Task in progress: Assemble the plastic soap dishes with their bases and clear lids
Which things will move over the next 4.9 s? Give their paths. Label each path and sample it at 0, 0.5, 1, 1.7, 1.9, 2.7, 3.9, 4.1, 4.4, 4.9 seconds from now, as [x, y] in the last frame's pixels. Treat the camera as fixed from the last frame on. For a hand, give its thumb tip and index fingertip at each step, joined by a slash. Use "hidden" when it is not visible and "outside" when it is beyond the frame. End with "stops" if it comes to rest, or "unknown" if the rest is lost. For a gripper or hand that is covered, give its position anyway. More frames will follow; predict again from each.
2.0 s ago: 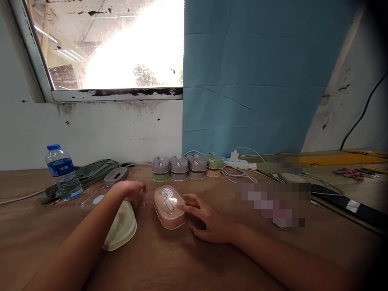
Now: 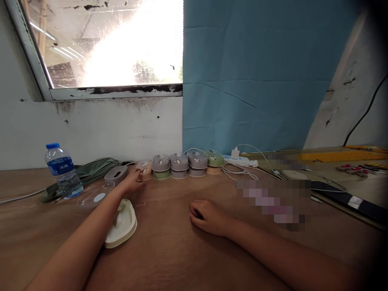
cream soap dish base: [121, 224] [121, 224] [121, 224] [119, 223] [122, 221] [173, 212] [174, 214] [174, 225] [175, 226] [175, 220]
grey slotted soap dish tray: [116, 175] [119, 173] [119, 173] [116, 174] [116, 174] [115, 175] [168, 177] [172, 207] [174, 211] [174, 212]
left hand: [145, 183]/[143, 171] [123, 181]/[123, 178] [123, 184]/[125, 179] [123, 205]/[132, 204] [125, 204]/[132, 203] [129, 177]/[128, 172] [160, 195]/[165, 188] [154, 221]/[162, 216] [155, 222]/[163, 219] [129, 188]/[130, 183]
right hand: [194, 216]/[198, 219] [194, 216]/[198, 219] [194, 216]/[198, 220] [194, 216]/[198, 220] [194, 216]/[198, 220] [193, 223]/[186, 217] [194, 216]/[197, 187] [193, 224]/[186, 193] [193, 232]/[181, 203] [194, 232]/[180, 203]

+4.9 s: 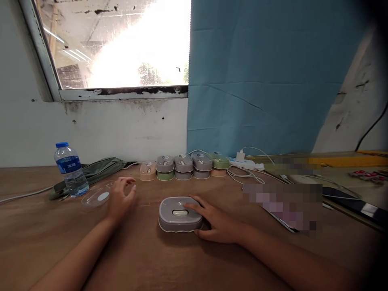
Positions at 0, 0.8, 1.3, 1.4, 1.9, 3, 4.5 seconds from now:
clear lid with round sticker: [100, 194] [147, 188] [166, 203] [166, 203] [165, 202] [173, 206] [180, 211]
left hand: [134, 188]/[135, 183] [136, 179]/[137, 185] [155, 194]/[156, 194] [154, 194]/[156, 194] [154, 195]/[156, 194] [180, 233]/[172, 232] [166, 210]/[170, 197]

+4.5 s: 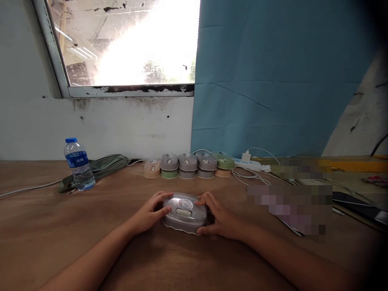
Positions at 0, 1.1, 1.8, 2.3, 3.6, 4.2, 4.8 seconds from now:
cream soap dish base: [185, 221] [145, 180] [154, 165] [154, 165] stops
grey slotted soap dish tray: [185, 216] [144, 176] [154, 162] [154, 162] stops
clear lid with round sticker: [185, 209] [143, 171] [154, 158] [154, 158] [151, 159] stops
left hand: [171, 208]/[175, 195] [146, 187]/[132, 173] [158, 165]/[144, 157] [156, 169]/[144, 156] [157, 208]/[153, 214] stops
right hand: [199, 235]/[195, 206] [203, 225]/[191, 203] [200, 222]/[193, 213] [201, 222]/[194, 214] [210, 204]/[219, 213] stops

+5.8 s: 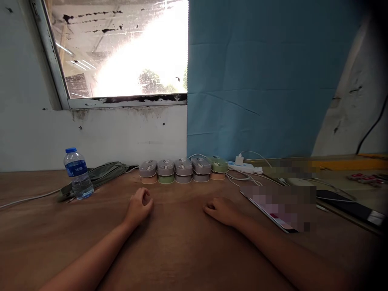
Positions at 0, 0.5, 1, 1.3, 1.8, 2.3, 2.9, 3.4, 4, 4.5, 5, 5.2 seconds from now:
cream soap dish base: [148, 172] [149, 170] [156, 195] [177, 226] [184, 235] [182, 233] [182, 233] [182, 233] [182, 233] [182, 233] [183, 233] [181, 229]
grey slotted soap dish tray: [148, 169] [149, 167] [156, 191] [177, 221] [184, 230] [182, 229] [182, 228] [182, 228] [182, 228] [182, 228] [183, 227] [181, 224]
clear lid with round sticker: [148, 165] [149, 164] [155, 186] [177, 214] [183, 221] [188, 210] [187, 204] [118, 197] [112, 200] stops
left hand: [151, 199]/[149, 198] [155, 170]/[141, 162] [155, 198]/[146, 183] [166, 240]/[169, 206] [166, 253]/[172, 205] [165, 235]/[167, 199] [164, 222]/[174, 220] [111, 209]/[114, 210] [103, 213]/[106, 214] [102, 213]/[105, 213] [167, 257]/[180, 231] [167, 248]/[177, 230]
right hand: [204, 206]/[214, 215] [205, 206]/[213, 215] [205, 206]/[213, 216] [204, 203]/[207, 208] [202, 247]/[186, 211] [205, 220]/[195, 198] [208, 192]/[201, 202] [202, 205]/[207, 212] [202, 209]/[206, 214] [203, 209]/[207, 216] [199, 208]/[200, 212] [199, 236]/[190, 204]

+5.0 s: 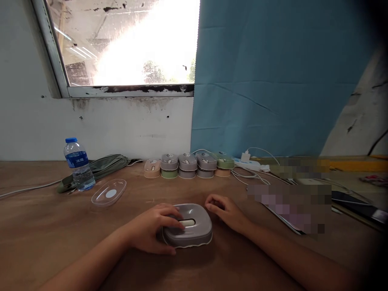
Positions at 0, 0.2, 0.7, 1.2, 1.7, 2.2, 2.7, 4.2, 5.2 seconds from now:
pink soap dish: [152, 170] [152, 170] [152, 170] [152, 170] [152, 170] [152, 170] [152, 170] [153, 167] [188, 219]
clear lid with round sticker: [152, 165] [152, 165] [152, 165] [152, 165] [152, 165] [152, 165] [152, 165] [153, 163] [187, 212]
cream soap dish base: [188, 230] [186, 226] [183, 234] [182, 230] [181, 231] [182, 229] [182, 228] [183, 229] [194, 193]
grey slotted soap dish tray: [188, 224] [186, 220] [182, 211] [131, 157] [132, 169] [129, 170] stops
left hand: [173, 255]/[186, 229] [173, 246]/[183, 227] [171, 219]/[173, 213] [132, 163]/[127, 161] [134, 175]/[131, 175] [129, 177]/[123, 169] [117, 195]/[106, 179] [159, 177]/[150, 164] [183, 230]/[174, 191]
right hand: [205, 205]/[206, 209] [206, 235]/[196, 200] [207, 248]/[195, 197] [206, 245]/[193, 207] [205, 247]/[194, 219] [207, 248]/[195, 219] [205, 246]/[195, 219] [206, 247]/[195, 220] [209, 208]/[210, 195]

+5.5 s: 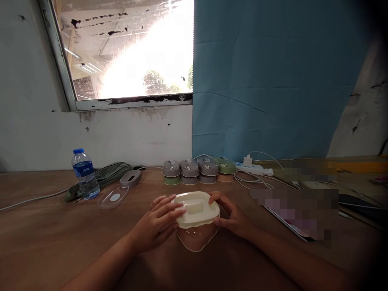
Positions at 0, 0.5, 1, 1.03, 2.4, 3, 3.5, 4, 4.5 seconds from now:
pink soap dish: [198, 234] [197, 226] [197, 226] [197, 226] [188, 227] [189, 228] [188, 226] [188, 226] hidden
clear lid with round sticker: [197, 230] [197, 217] [197, 217] [197, 217] [188, 217] [186, 208] [164, 198] [167, 200] [145, 185]
cream soap dish base: [196, 209] [159, 198] [149, 181] stops
left hand: [175, 225]/[186, 211] [160, 213]/[160, 213] [152, 187]/[152, 186] [152, 186]/[152, 185] [176, 245]/[184, 214] [172, 218]/[175, 203] [154, 194]/[152, 187] [159, 212]/[161, 213] [145, 195]/[147, 197]
right hand: [215, 219]/[212, 205] [208, 216]/[202, 202] [209, 217]/[203, 208] [209, 217]/[202, 207] [206, 234]/[199, 201] [208, 234]/[200, 196] [207, 233]/[198, 199] [207, 233]/[199, 200] unknown

